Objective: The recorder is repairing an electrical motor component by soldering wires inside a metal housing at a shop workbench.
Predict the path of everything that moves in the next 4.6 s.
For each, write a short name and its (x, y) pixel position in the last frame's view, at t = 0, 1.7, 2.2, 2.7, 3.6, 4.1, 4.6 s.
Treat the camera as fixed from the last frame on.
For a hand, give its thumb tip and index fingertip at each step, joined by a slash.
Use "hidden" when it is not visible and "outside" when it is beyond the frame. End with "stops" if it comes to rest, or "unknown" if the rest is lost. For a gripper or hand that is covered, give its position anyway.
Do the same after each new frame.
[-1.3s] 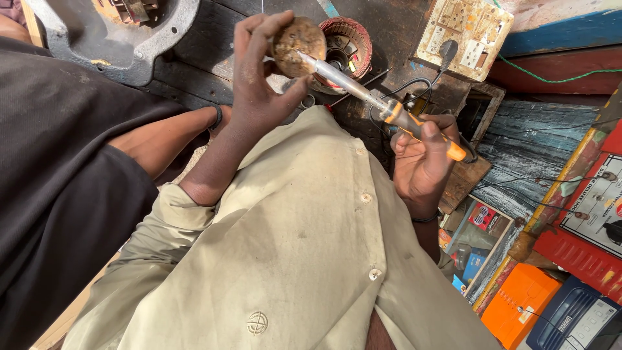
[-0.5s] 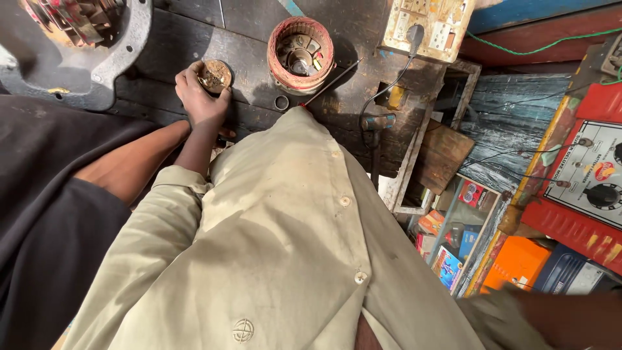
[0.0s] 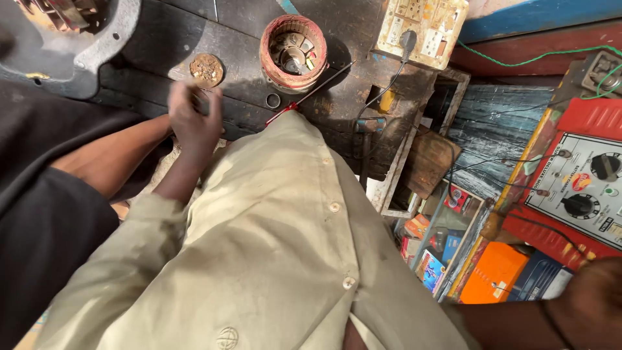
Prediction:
soldering iron with orange and grey handle: hidden hidden hidden hidden (529, 179) (533, 125) (535, 143)
hammer with blue head: (365, 153) (365, 153) (365, 153) (369, 142) (340, 138) (216, 144) (176, 76)
left hand: (220, 93)/(205, 86) (391, 87)/(371, 86) (371, 111)/(362, 114) (378, 114)/(371, 116) (356, 127)/(353, 130) (230, 128)/(226, 130) (183, 57)/(171, 65)

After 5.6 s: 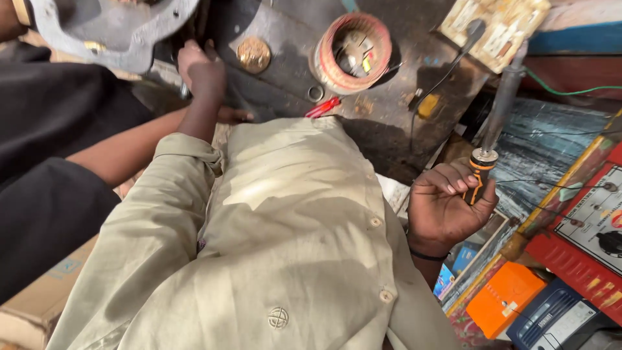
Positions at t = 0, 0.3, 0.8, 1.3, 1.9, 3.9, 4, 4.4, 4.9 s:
soldering iron with orange and grey handle: (486, 151) (471, 146) (442, 139) (440, 165) (475, 177) (603, 114) (601, 198) (511, 147) (483, 141)
hammer with blue head: (191, 49) (219, 44) stops
wooden drawer full of tools: hidden hidden hidden hidden hidden (252, 117) (253, 105) (235, 112) (270, 110)
left hand: (212, 42)/(201, 46) (229, 74)/(220, 56) (259, 130)/(254, 136) (254, 106)/(260, 112) (242, 103)/(241, 96) (242, 133)/(251, 127) (252, 142)/(252, 138) (236, 93)/(244, 97) (267, 96)/(269, 94)
right hand: (496, 183)/(477, 185) (485, 173)/(467, 165) (459, 161)/(445, 172) (457, 193)/(446, 198) (489, 205)/(472, 215) outside/(602, 173) (620, 219)/(592, 218) (540, 184)/(529, 178) (507, 165)/(489, 161)

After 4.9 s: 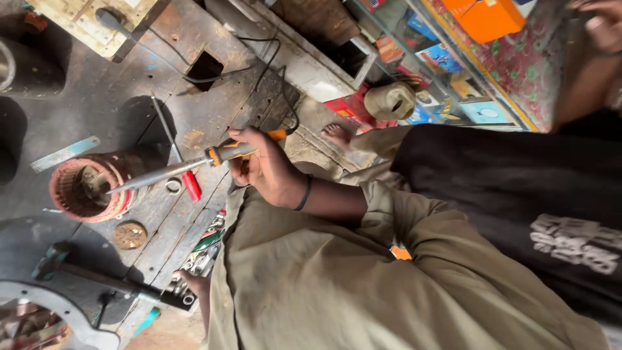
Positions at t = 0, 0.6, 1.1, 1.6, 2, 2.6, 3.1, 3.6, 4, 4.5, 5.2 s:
soldering iron with orange and grey handle: (204, 159) (192, 160) (227, 178) (225, 203) (215, 204) (196, 213) (197, 218) (183, 229) (187, 235) (158, 244) (109, 191)
wooden drawer full of tools: (202, 259) (182, 261) (176, 254) (159, 244) (180, 241) (180, 233) (176, 248) (179, 251) (181, 242) (166, 278) (160, 290)
left hand: (185, 264)/(187, 257) (187, 262)/(194, 262) (182, 264)/(187, 259) (179, 259)/(180, 256) (212, 265)/(213, 260) (213, 258)/(213, 256) (224, 265)/(226, 259) (224, 267)/(234, 260) (214, 259)/(218, 248) (174, 323)/(180, 285) (158, 293)/(182, 291)
right hand: (238, 130)/(234, 142) (226, 132)/(220, 151) (246, 162)/(254, 183) (232, 185)/(248, 205) (225, 186)/(235, 204) (203, 194)/(216, 211) (199, 206)/(221, 213) (188, 219)/(210, 220) (182, 223)/(206, 227) (164, 217)/(189, 235) (116, 161)/(137, 182)

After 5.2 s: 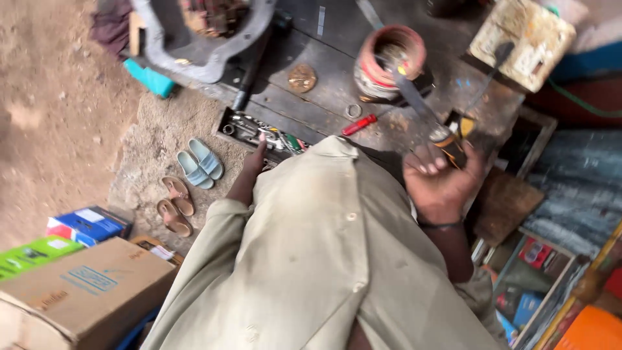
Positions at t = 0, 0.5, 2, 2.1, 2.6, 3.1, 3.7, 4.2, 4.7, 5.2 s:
soldering iron with orange and grey handle: (437, 133) (429, 103) (436, 72) (440, 64) (474, 70) (459, 86) (431, 88) (387, 102) (464, 21) (405, 26)
wooden drawer full of tools: (264, 136) (276, 117) (264, 97) (270, 84) (292, 77) (283, 97) (274, 116) (266, 134) (267, 125) (267, 125)
left hand: (266, 137)/(261, 152) (275, 136)/(266, 138) (314, 89)/(315, 82) (333, 88)/(334, 81) (337, 81)/(338, 73) (338, 100)/(349, 81) (302, 140)/(300, 105) (293, 127)/(292, 135) (266, 140)/(274, 152) (286, 145)/(285, 144)
right hand: (471, 139)/(452, 155) (472, 113)/(454, 108) (464, 80)/(446, 81) (470, 74)/(454, 74) (508, 93)/(488, 88) (495, 107)/(479, 104) (470, 89)/(453, 86) (426, 104)/(409, 124) (511, 48)/(510, 63) (450, 22)/(428, 50)

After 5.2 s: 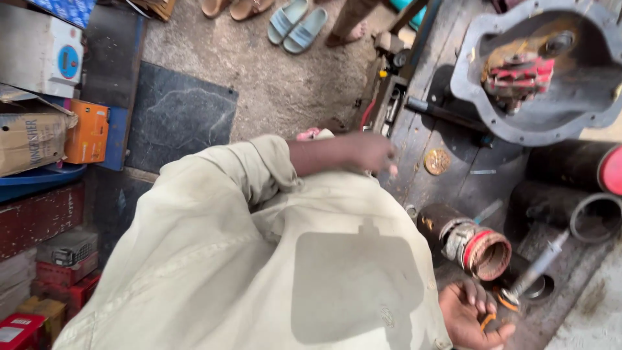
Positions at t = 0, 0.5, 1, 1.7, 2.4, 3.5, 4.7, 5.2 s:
soldering iron with orange and grey handle: (512, 294) (494, 309) (465, 310) (459, 314) hidden outside (511, 336) (502, 305)
left hand: (393, 174)/(385, 162) (367, 106)/(352, 110) (379, 124)/(363, 120) (300, 119)/(288, 118) (300, 121)/(302, 125) (384, 160)/(382, 149) (479, 252)/(521, 230) (476, 263)/(518, 238)
right hand: (518, 332)/(493, 312) (498, 340)/(485, 321) (466, 340)/(451, 322) (458, 341)/(454, 320) outside outside outside (512, 331)/(495, 330)

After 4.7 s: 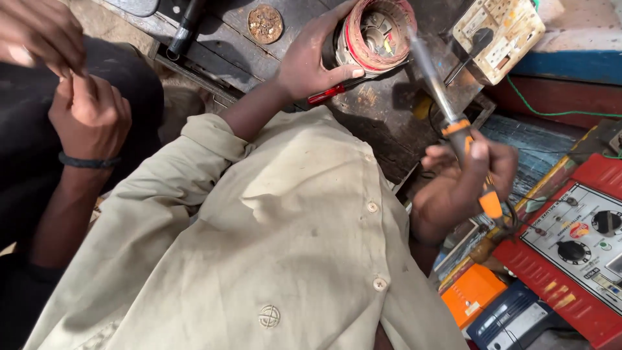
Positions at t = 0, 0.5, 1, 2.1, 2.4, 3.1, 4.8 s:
soldering iron with orange and grey handle: (452, 121) (426, 92) (419, 94) (420, 98) (421, 96) (417, 96) (414, 94)
cylindrical motor housing with red rim: (374, 37) (377, 55) (377, 62) (380, 65) (383, 61) (381, 65) (374, 64)
left hand: (360, 74)/(353, 0) (366, 92)/(359, 15) (283, 74)/(290, 75) (241, 29)/(240, 17) (230, 25)/(237, 11) (260, 27)/(262, 22) (361, 100)/(356, 25)
right hand: (490, 149)/(481, 144) (458, 105)/(451, 118) (448, 104)/(444, 116) (448, 108)/(443, 119) (448, 108)/(443, 117) (444, 106)/(440, 117) (448, 102)/(440, 113)

